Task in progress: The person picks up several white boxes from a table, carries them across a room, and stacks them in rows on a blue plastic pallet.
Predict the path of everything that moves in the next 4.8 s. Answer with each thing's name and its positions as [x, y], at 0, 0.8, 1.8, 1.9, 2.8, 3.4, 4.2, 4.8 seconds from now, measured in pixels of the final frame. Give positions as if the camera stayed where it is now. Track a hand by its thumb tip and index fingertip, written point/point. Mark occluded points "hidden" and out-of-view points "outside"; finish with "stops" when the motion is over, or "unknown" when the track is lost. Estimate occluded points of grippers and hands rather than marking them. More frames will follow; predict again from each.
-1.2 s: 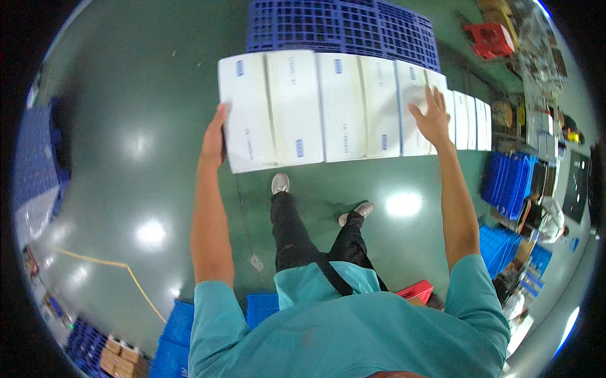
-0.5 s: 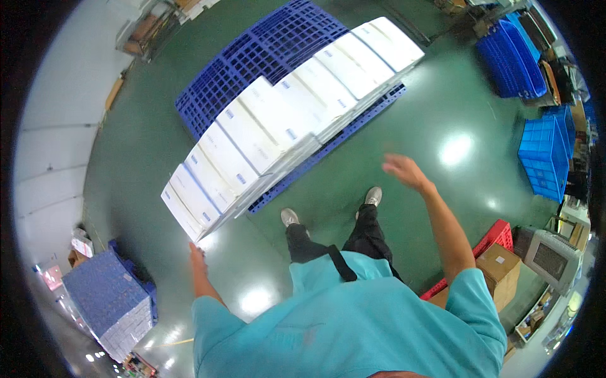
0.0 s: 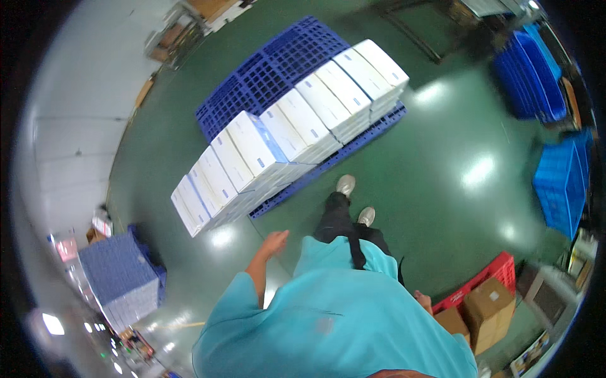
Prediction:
white cardboard box with blue logos: hidden hidden [499, 6] [499, 6] [502, 5] outside outside outside
left hand: [288, 232]/[287, 238] [379, 144]/[373, 153] [485, 11]/[477, 3] outside outside outside [476, 13]/outside unknown
right hand: [420, 286]/[419, 289] [456, 219]/[455, 222] [512, 92]/[511, 101] [515, 70]/[514, 78] [510, 18]/[509, 22] outside outside outside

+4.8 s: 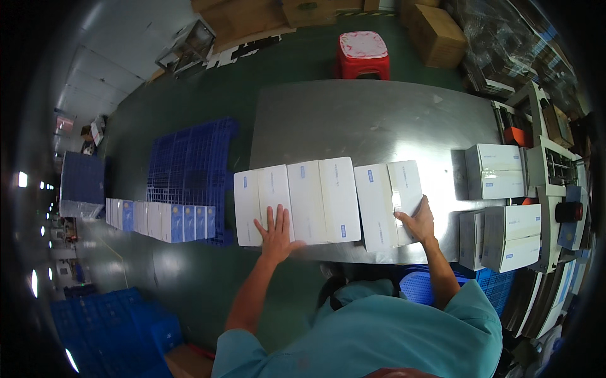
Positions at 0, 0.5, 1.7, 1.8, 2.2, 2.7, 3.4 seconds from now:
white cardboard box with blue logos: [261, 207] [261, 207] [176, 254] [170, 258] [143, 243] [144, 227] [135, 220]
white cardboard box with blue logos: [324, 201] [324, 201] [200, 270] [192, 271] [158, 245] [152, 225] [146, 221]
white cardboard box with blue logos: [390, 204] [390, 194] [219, 288] [210, 288] [165, 247] [150, 227] [141, 228]
right hand: [397, 215]/[419, 200] [404, 199]/[412, 194] [266, 301]/[274, 296] [254, 300]/[264, 297] [194, 254]/[211, 255] [177, 226]/[186, 226] [166, 221]/[175, 220]

